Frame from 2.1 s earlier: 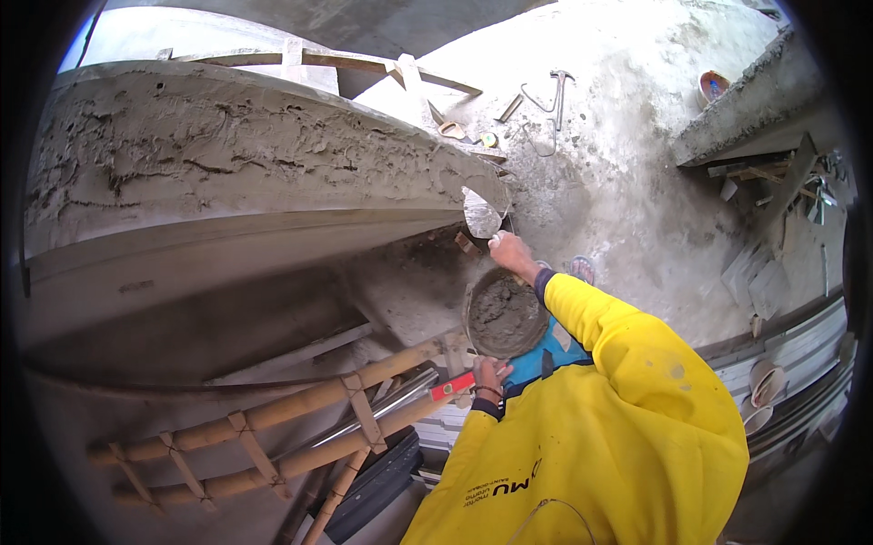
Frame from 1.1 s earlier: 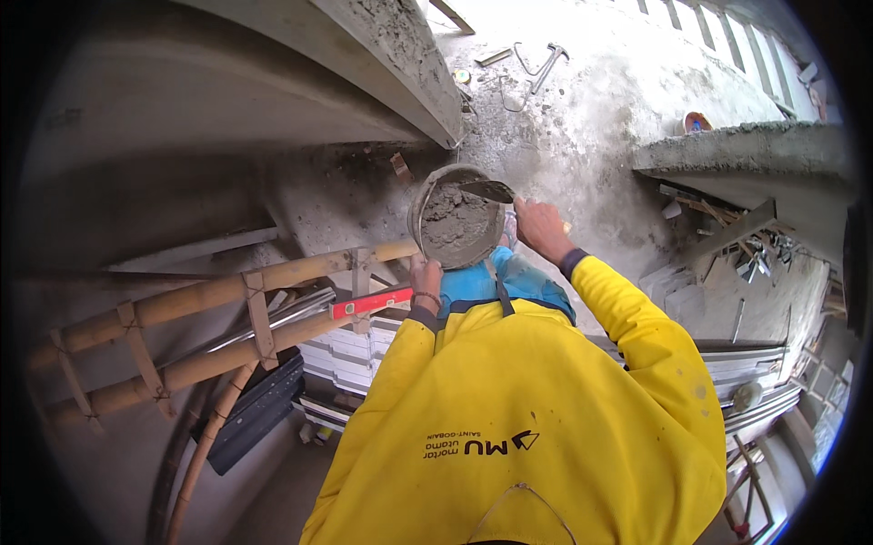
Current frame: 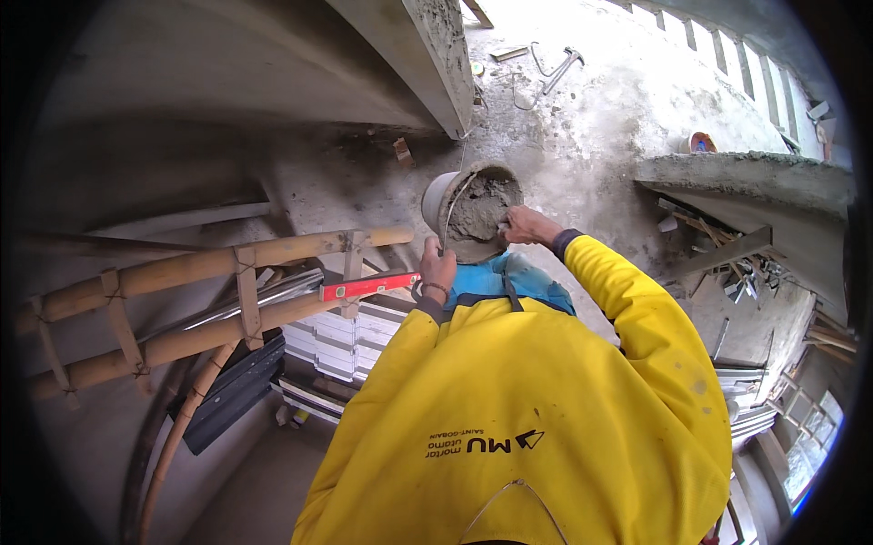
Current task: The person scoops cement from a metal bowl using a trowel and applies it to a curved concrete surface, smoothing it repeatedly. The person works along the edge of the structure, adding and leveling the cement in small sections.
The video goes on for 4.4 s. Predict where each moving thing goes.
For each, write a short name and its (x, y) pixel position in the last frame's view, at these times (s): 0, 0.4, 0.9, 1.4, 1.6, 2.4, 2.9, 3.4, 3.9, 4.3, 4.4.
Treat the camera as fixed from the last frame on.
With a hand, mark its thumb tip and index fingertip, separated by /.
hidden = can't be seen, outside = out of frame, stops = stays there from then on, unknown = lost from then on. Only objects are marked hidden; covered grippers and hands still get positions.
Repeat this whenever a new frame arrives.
round mortar bucket: (472, 213) (473, 206) (464, 198) (445, 205) (431, 207) (458, 215) (449, 207) (435, 212) (427, 217) stops
pointed trowel with wooden handle: (488, 222) (503, 219) (502, 208) (572, 122) (489, 96) (463, 219) (479, 214) (547, 89) (493, 96) (450, 71) (446, 72)
left hand: (447, 251)/(439, 246) (439, 242)/(436, 239) (431, 231)/(428, 229) (413, 243)/(410, 241) (411, 248)/(407, 246) (433, 259)/(429, 253) (421, 250)/(418, 246) (407, 256)/(409, 255) (402, 263)/(404, 263) stops
right hand: (507, 231)/(512, 231) (526, 238)/(525, 225) (521, 235)/(523, 224) (522, 146)/(540, 140) (464, 121)/(486, 113) (480, 223)/(489, 223) (502, 236)/(505, 228) (501, 124)/(523, 112) (487, 118)/(490, 120) (472, 94)/(459, 102) (466, 99)/(452, 108)

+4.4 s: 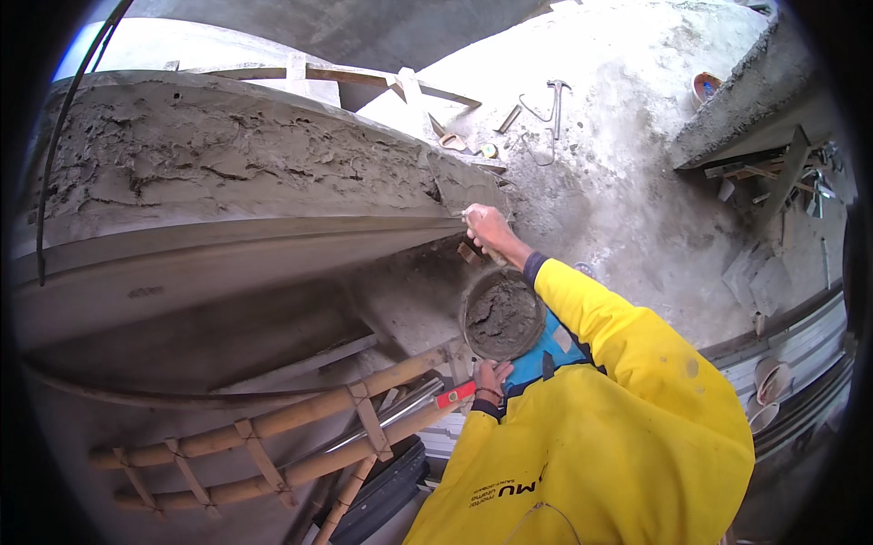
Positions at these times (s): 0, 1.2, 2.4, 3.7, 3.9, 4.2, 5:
pointed trowel with wooden handle: (445, 195) (439, 234) (442, 188) (460, 186) (445, 186) (479, 201) (438, 211)
right hand: (472, 210)/(467, 222) (476, 253)/(479, 251) (470, 202)/(468, 212) (474, 197)/(473, 204) (468, 200)/(462, 208) (490, 217)/(485, 226) (468, 234)/(469, 238)

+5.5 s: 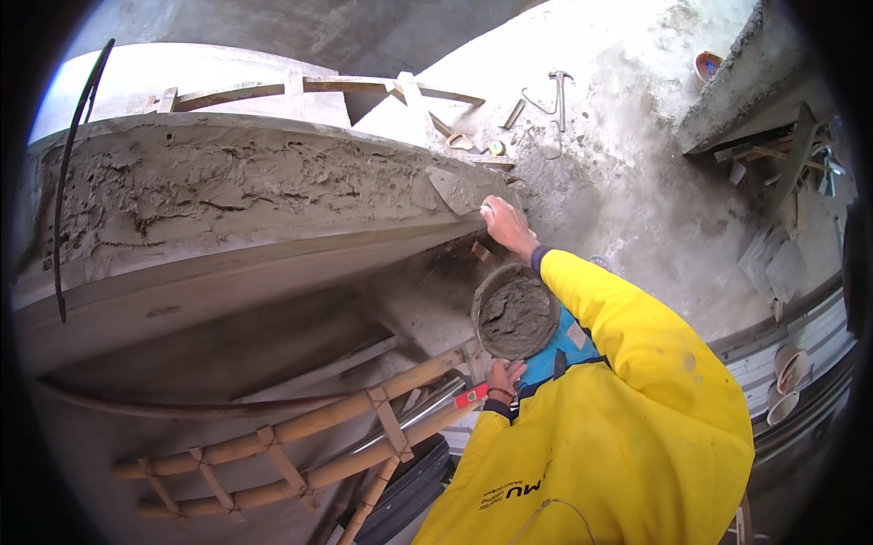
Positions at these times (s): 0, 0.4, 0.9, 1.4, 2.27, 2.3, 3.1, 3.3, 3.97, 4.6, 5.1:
round mortar bucket: (516, 311) (511, 313) (518, 301) (536, 293) (546, 297) (548, 295) (590, 263) (597, 259) (584, 258) (587, 263) (594, 257)
pointed trowel with wooden handle: (458, 195) (460, 207) (516, 249) (546, 294) (558, 284) (561, 284) (593, 229) (609, 255) (586, 255) (588, 246) (577, 204)
left hand: (503, 360)/(503, 356) (502, 360)/(503, 355) (511, 343)/(510, 343) (529, 336)/(522, 334) (549, 335)/(545, 336) (551, 335)/(547, 337) (598, 307)/(598, 308) (605, 303)/(604, 305) (590, 304)/(588, 299) (595, 305)/(595, 304) (606, 300)/(607, 302)
right hand: (486, 210)/(490, 208) (480, 220)/(481, 227) (550, 262)/(554, 254) (559, 289)/(562, 288) (570, 283)/(571, 278) (573, 283)/(574, 278) (613, 215)/(611, 215) (618, 243)/(619, 239) (603, 240)/(592, 238) (596, 237)/(592, 232) (599, 187)/(598, 185)

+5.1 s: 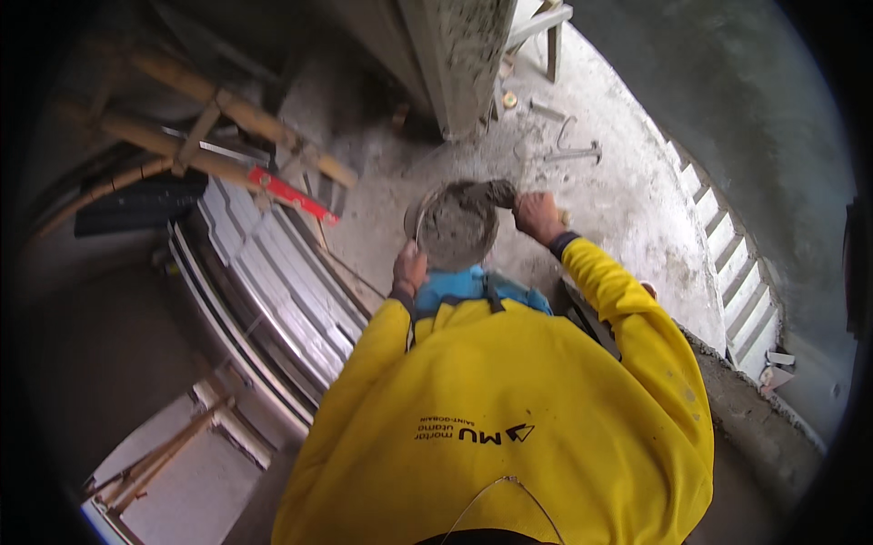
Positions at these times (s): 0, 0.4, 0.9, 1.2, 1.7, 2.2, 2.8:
round mortar bucket: (453, 226) (454, 230) (440, 220) (440, 215) (468, 215) (495, 229) (517, 208)
pointed trowel with wooden handle: (494, 195) (478, 230) (473, 218) (481, 174) (549, 112) (522, 6) (530, 171)
left hand: (422, 254)/(420, 256) (429, 257)/(426, 255) (420, 252)/(419, 249) (425, 249)/(425, 246) (469, 252)/(467, 250) (495, 266)/(490, 267) (520, 239)/(517, 243)
right hand: (516, 211)/(517, 209) (492, 227)/(495, 227) (497, 223)/(504, 219) (515, 180)/(522, 174) (584, 89)/(581, 86) outside (540, 151)/(538, 148)

